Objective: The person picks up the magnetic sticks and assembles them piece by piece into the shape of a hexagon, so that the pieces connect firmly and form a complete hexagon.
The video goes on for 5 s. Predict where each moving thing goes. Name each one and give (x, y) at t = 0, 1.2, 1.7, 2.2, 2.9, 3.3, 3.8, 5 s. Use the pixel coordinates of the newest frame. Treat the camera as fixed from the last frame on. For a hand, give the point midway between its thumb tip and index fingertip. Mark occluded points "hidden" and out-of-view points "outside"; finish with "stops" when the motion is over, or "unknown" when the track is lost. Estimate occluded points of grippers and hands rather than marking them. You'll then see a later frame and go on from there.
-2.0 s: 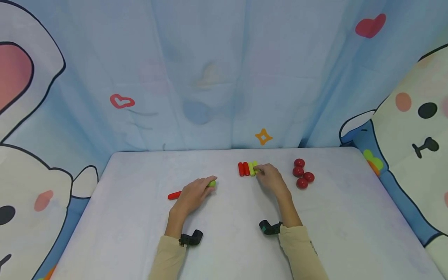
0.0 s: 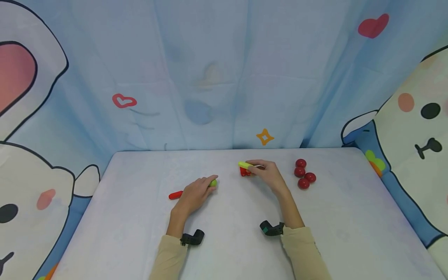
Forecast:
yellow-green magnetic stick: (246, 166) (223, 183) (218, 182) (213, 183) (212, 185) (212, 185) (211, 186) (207, 182)
left hand: (229, 182) (227, 183) (226, 181) (220, 181) (223, 184) (223, 183) (222, 184) (217, 181)
right hand: (260, 164) (238, 182) (245, 174) (252, 170) (268, 163) (268, 163) (269, 164) (283, 160)

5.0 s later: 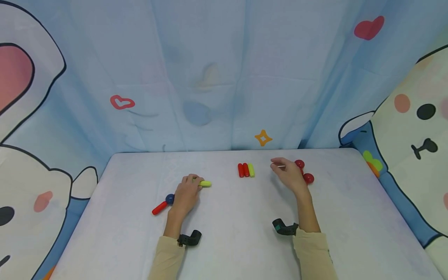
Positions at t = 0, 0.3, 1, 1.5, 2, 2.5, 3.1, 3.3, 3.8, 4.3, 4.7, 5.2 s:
red magnetic ball: (301, 185) (301, 185) (301, 185) (300, 186) (295, 186) (266, 173) (255, 173) (251, 171) (236, 177) (227, 184) (224, 185) (223, 185)
right hand: (281, 161) (288, 161) (300, 171) (307, 180) (301, 185) (275, 173) (263, 172) (260, 170) (247, 175) (237, 183) (234, 183) (232, 184)

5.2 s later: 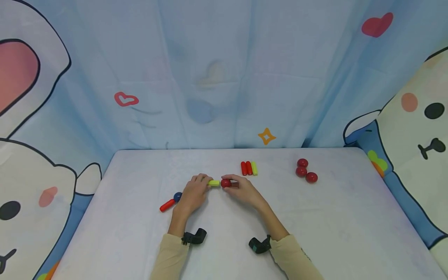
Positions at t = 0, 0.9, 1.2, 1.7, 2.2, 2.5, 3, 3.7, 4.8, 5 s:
chain of magnetic sticks and balls: (178, 197) (173, 200) (170, 200) (165, 200) (166, 199) (165, 201) stops
yellow-green magnetic stick: (214, 183) (208, 180) (206, 182) (204, 184) hidden hidden hidden hidden hidden hidden
red magnetic ball: (226, 183) (218, 179) (214, 181) (211, 184) (209, 179) (209, 180) stops
right hand: (235, 182) (247, 176) (257, 170) (277, 160) (284, 159) (285, 158) (281, 161) (275, 164) (264, 175) (266, 175)

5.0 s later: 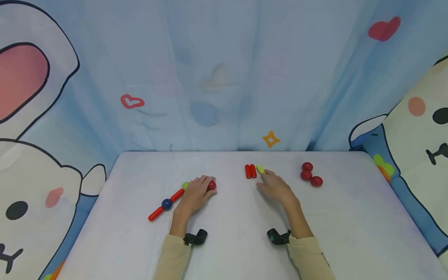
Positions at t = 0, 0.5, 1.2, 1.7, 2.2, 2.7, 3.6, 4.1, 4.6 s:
yellow-green magnetic stick: (260, 170) (265, 174) (268, 177) (254, 169) (240, 178) (234, 182) (226, 187) stops
right hand: (270, 178) (278, 178) (280, 176) (269, 170) (255, 178) (249, 183) (242, 187) stops

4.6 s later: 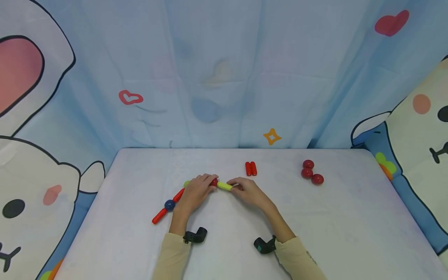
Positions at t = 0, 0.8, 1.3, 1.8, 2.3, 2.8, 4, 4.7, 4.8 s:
chain of magnetic sticks and balls: (169, 205) (167, 211) (166, 214) (166, 214) stops
red magnetic ball: (214, 182) (200, 174) (201, 175) (201, 176) (197, 176) stops
yellow-green magnetic stick: (225, 186) (214, 180) (211, 180) (213, 181) (210, 179) stops
red magnetic ball: (307, 173) (307, 173) (307, 173) (307, 173) (307, 173) hidden (299, 174) (292, 166) (288, 164)
left hand: (230, 181) (221, 177) (220, 177) (223, 179) (219, 177) stops
right hand: (241, 186) (247, 182) (248, 181) (255, 177) (282, 165) (310, 161) (307, 171) (300, 165) (296, 162)

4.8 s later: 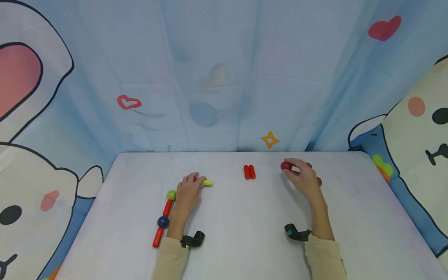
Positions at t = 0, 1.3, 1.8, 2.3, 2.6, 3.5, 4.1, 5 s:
chain of magnetic sticks and balls: (163, 222) (172, 220) (173, 221) (171, 223) (171, 223) (165, 231) (164, 234) (163, 235)
red magnetic ball: (195, 179) (207, 181) (209, 181) hidden hidden hidden hidden hidden
yellow-green magnetic stick: (207, 183) (220, 187) (221, 185) (220, 185) (220, 185) (209, 183) (207, 183) (204, 184)
red magnetic ball: (286, 166) (231, 187) (230, 186) (229, 184) (229, 185) (216, 180) (213, 181) (211, 182)
left hand: (218, 181) (229, 184) (231, 184) (232, 185) (232, 185) (223, 181) stops
right hand: (294, 165) (242, 184) (243, 183) (241, 182) (241, 182) (248, 178) (267, 168) (262, 171)

